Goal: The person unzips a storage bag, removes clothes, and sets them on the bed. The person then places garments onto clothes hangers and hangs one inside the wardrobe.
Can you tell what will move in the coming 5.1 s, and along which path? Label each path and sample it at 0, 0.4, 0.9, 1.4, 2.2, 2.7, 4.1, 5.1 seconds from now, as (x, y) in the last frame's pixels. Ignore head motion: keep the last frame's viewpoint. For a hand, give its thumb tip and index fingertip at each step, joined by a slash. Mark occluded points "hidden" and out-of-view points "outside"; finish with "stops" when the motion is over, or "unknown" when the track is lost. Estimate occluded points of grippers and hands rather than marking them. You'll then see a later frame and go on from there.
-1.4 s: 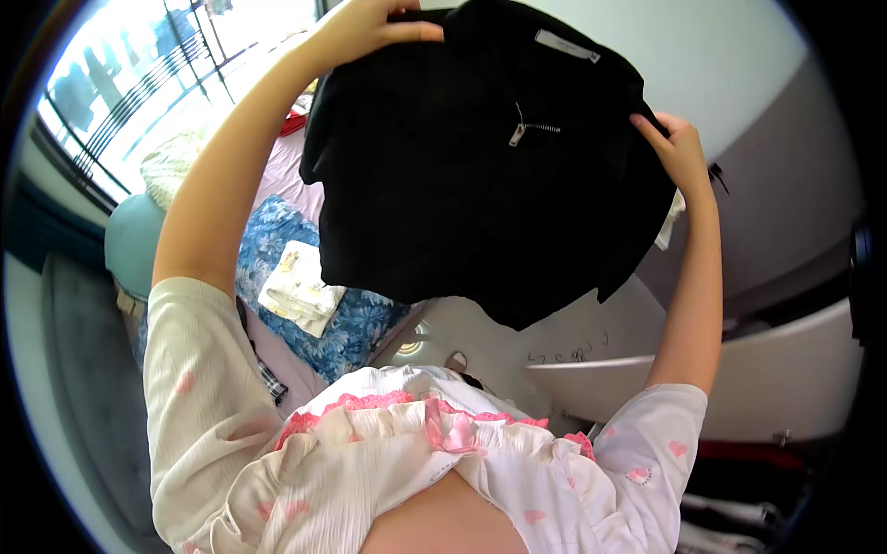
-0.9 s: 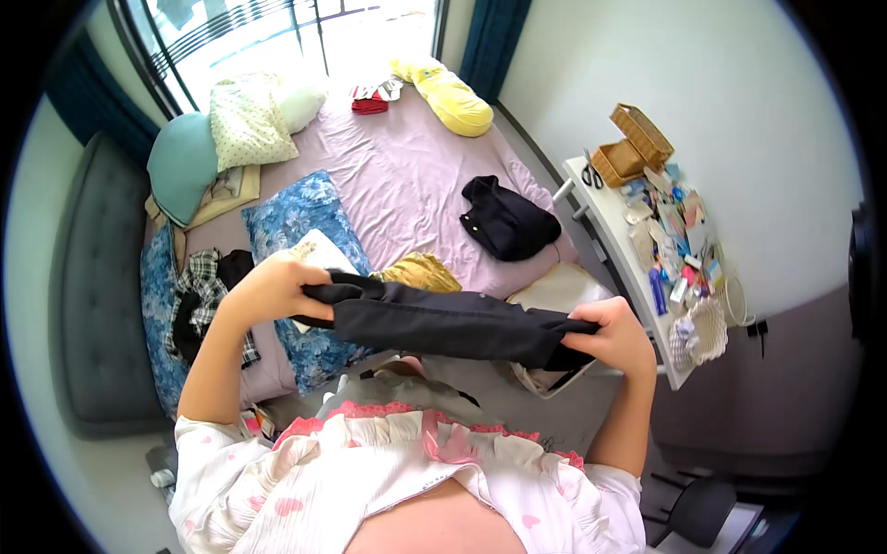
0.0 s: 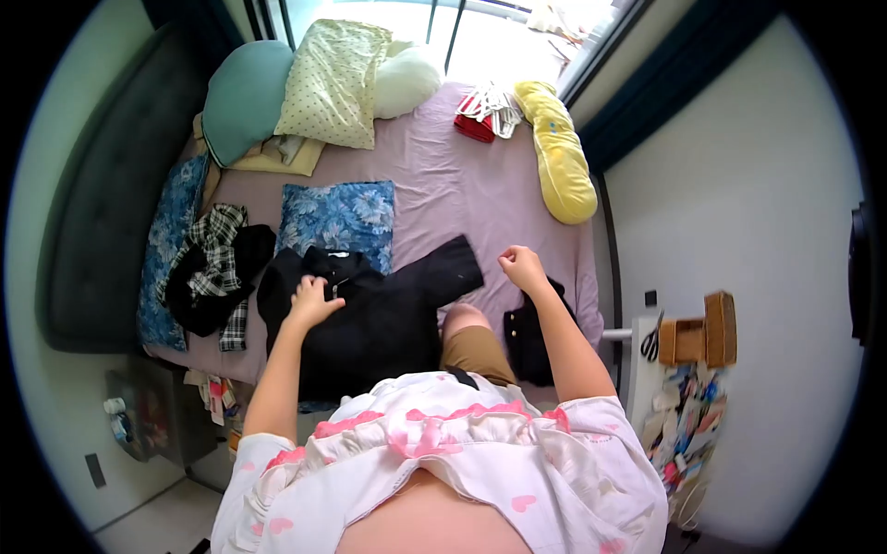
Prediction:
black zip-neck top: (367, 321) (358, 308) (366, 306) (367, 302) (320, 330) (318, 324) outside hidden
white clothes hanger: hidden (480, 96) (468, 96) (465, 74) (328, 246) (341, 257) outside hidden
left hand: (341, 304)/(322, 283) (344, 253)/(313, 272) (348, 265)/(315, 283) (350, 260)/(319, 275) (300, 284)/(298, 287) (299, 242)/(290, 245) unknown
right hand: (501, 258)/(503, 257) (510, 144)/(507, 144) (463, 118)/(462, 112) (480, 83)/(481, 90) (421, 319)/(433, 320) (442, 318)/(452, 314) (287, 487)/(267, 473) outside

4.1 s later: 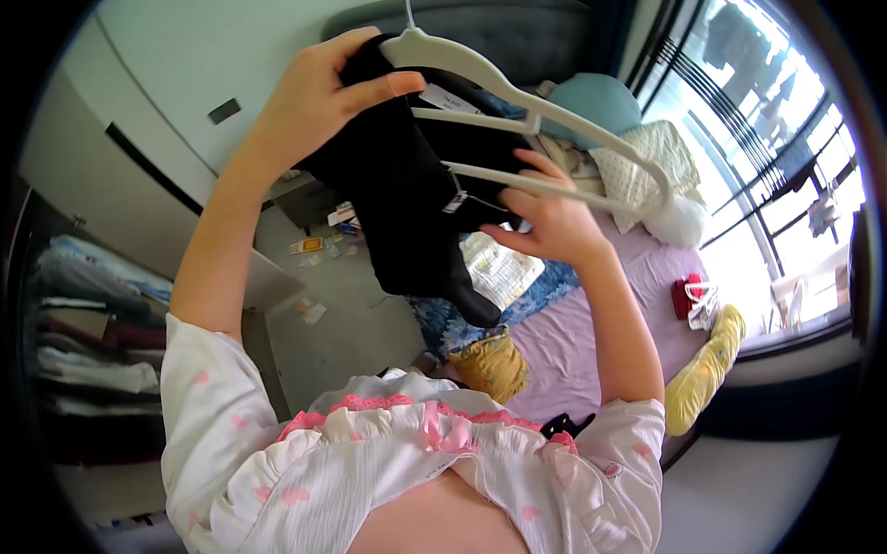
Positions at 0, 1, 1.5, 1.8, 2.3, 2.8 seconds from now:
black zip-neck top: (402, 194) (157, 252) (114, 250) (96, 266) (104, 249) (126, 203)
white clothes hanger: (464, 122) (153, 133) (106, 145) (95, 173) (83, 200) (112, 129)
left hand: (408, 86)/(399, 69) (120, 141)/(129, 153) (77, 170)/(83, 180) (65, 186)/(73, 192) (56, 212)/(59, 217) (92, 140)/(86, 147)
right hand: (496, 225)/(509, 206) (204, 214)/(223, 224) (173, 272)/(186, 286) (155, 212)/(122, 208) (166, 164)/(161, 152) (128, 152)/(123, 139)

